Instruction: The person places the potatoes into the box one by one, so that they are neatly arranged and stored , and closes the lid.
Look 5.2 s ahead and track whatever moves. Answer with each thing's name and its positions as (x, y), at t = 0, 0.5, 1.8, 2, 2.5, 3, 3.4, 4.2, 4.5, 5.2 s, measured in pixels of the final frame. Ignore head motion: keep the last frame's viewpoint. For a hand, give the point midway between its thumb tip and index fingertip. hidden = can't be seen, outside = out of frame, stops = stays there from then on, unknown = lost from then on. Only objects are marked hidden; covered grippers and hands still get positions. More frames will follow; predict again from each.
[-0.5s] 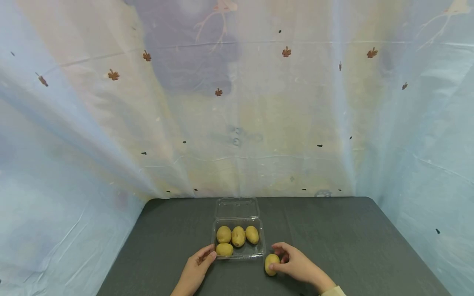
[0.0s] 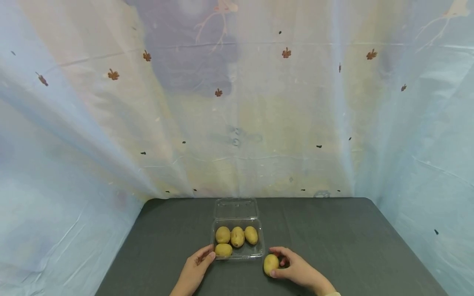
yellow potato: (271, 265) (272, 265) (272, 268) (273, 269) (275, 265) (279, 244) (262, 238) (241, 243) (241, 245) (241, 250)
right hand: (267, 262) (268, 266) (268, 270) (269, 272) (270, 269) (273, 247) (256, 240) (235, 245) (235, 246) (236, 249)

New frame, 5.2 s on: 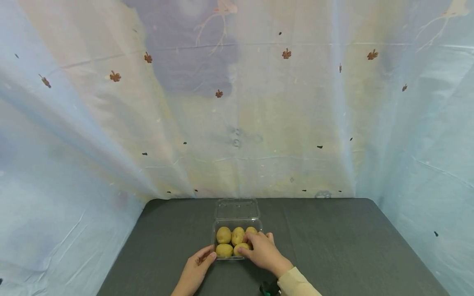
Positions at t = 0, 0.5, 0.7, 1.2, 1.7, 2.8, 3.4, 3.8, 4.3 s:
right hand: (237, 250) (238, 250) (239, 247) (255, 230) (258, 228) (256, 221) stops

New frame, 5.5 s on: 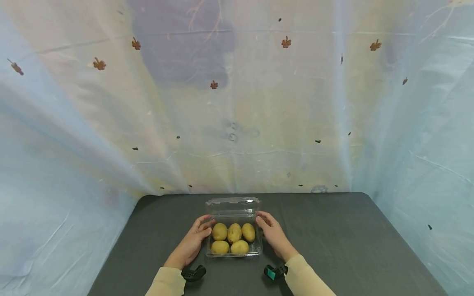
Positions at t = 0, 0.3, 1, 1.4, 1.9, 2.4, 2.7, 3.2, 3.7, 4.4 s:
left hand: (207, 222) (207, 222) (207, 223) (200, 218) (202, 227) (204, 238) (205, 240) (206, 243) stops
right hand: (254, 216) (258, 211) (256, 212) (257, 218) (257, 229) (257, 238) (256, 241) (255, 248) (255, 254) (256, 255)

